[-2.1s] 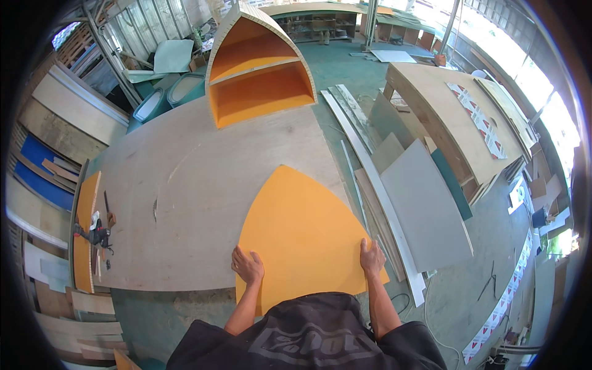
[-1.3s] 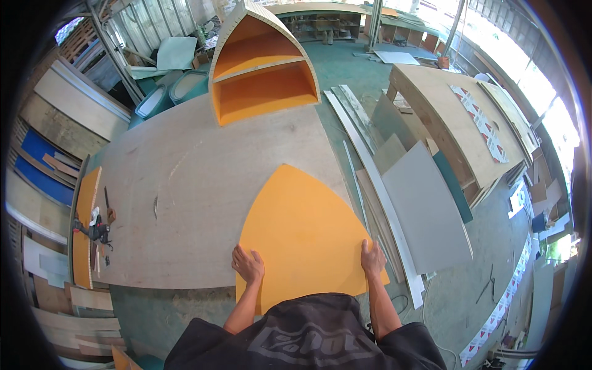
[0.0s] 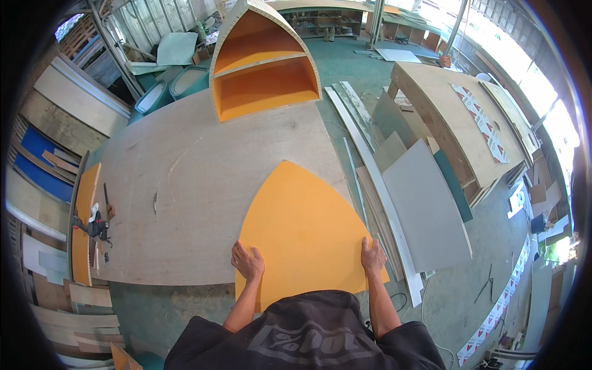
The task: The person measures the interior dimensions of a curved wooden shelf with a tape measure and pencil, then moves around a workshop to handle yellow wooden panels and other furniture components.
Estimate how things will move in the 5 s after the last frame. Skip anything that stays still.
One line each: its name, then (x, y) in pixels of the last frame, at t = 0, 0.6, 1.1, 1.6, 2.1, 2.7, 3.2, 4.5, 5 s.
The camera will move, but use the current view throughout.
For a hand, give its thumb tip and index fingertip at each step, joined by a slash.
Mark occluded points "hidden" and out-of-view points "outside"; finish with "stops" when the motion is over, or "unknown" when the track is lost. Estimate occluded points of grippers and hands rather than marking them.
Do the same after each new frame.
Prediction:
right hand: (366, 239)/(373, 245) (367, 239)/(374, 244) (367, 239)/(374, 244) (367, 239)/(373, 245) (367, 239)/(374, 244) (368, 238)/(375, 242) (368, 238)/(376, 241) (367, 240)/(374, 243) (362, 218)/(373, 208)

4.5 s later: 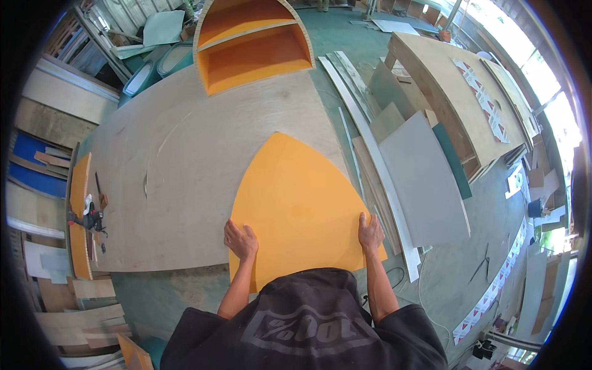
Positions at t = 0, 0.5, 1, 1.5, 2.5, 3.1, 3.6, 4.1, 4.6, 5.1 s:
yellow pointed-arch panel: (295, 211) (297, 212) (294, 194) (290, 186) (293, 190) (296, 201) (296, 209) (268, 200) stops
left hand: (244, 226)/(229, 220) (250, 184)/(236, 178) (259, 176)/(246, 175) (259, 177)/(246, 176) (259, 176)/(246, 175) (259, 174)/(247, 173) (259, 179)/(242, 173) (216, 241)/(201, 232) (209, 237)/(197, 231) (207, 237)/(195, 232)
right hand: (364, 215)/(372, 218) (359, 191)/(370, 181) (309, 54)/(320, 40) (306, 49)/(311, 42) (316, 75)/(322, 64) (375, 187)/(373, 192) (372, 236)/(374, 241) (336, 234)/(351, 238) (331, 231)/(342, 234) (331, 232)/(346, 236)

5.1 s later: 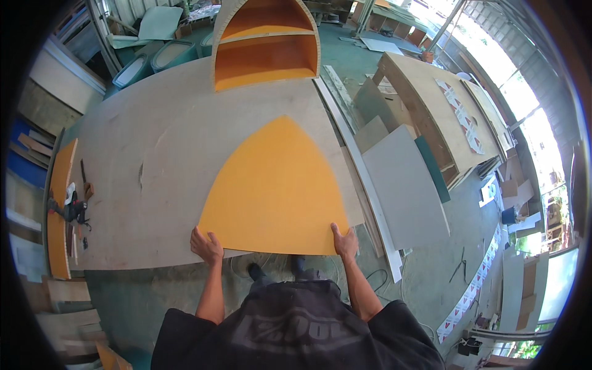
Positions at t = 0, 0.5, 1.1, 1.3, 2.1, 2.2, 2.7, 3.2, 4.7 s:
yellow pointed-arch panel: (278, 192) (277, 192) (280, 199) (280, 202) (280, 202) (280, 202) (275, 206) (271, 199) (271, 199)
left hand: (209, 232)/(196, 227) (208, 231)/(196, 226) (215, 252)/(207, 250) (220, 263)/(213, 264) (220, 266)/(219, 282) (219, 267)/(220, 282) (227, 265)/(228, 283) (258, 318)/(260, 321) (93, 291)/(96, 292)
right hand: (335, 226)/(346, 230) (335, 225)/(346, 229) (340, 238)/(361, 229) (345, 240)/(365, 229) (361, 243)/(365, 236) (361, 243)/(365, 235) (363, 228)/(372, 223) (255, 233)/(252, 227) (79, 245)/(86, 245)

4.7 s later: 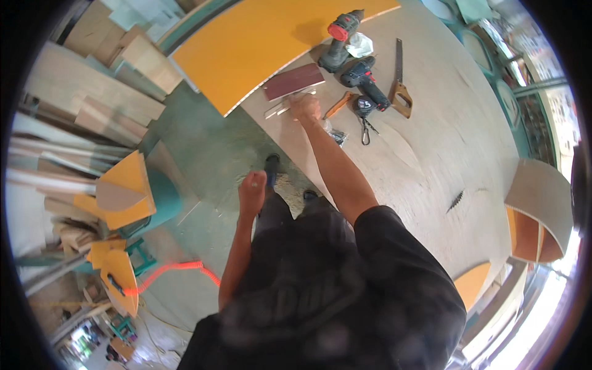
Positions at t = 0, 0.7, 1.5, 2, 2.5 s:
long thin wooden strip: (277, 110) (303, 108) (304, 90) (334, 129) (388, 253)
short pale wooden stick: (303, 96) (332, 127) (369, 127) (335, 205) (353, 307)
left hand: (262, 177)/(260, 177) (295, 116)/(299, 115) (288, 99)/(293, 102) (322, 135)/(318, 140) (380, 250)/(372, 249)
right hand: (294, 95)/(301, 105) (328, 130)/(330, 126) (368, 135)/(370, 134) (334, 210)/(340, 210) (358, 300)/(353, 296)

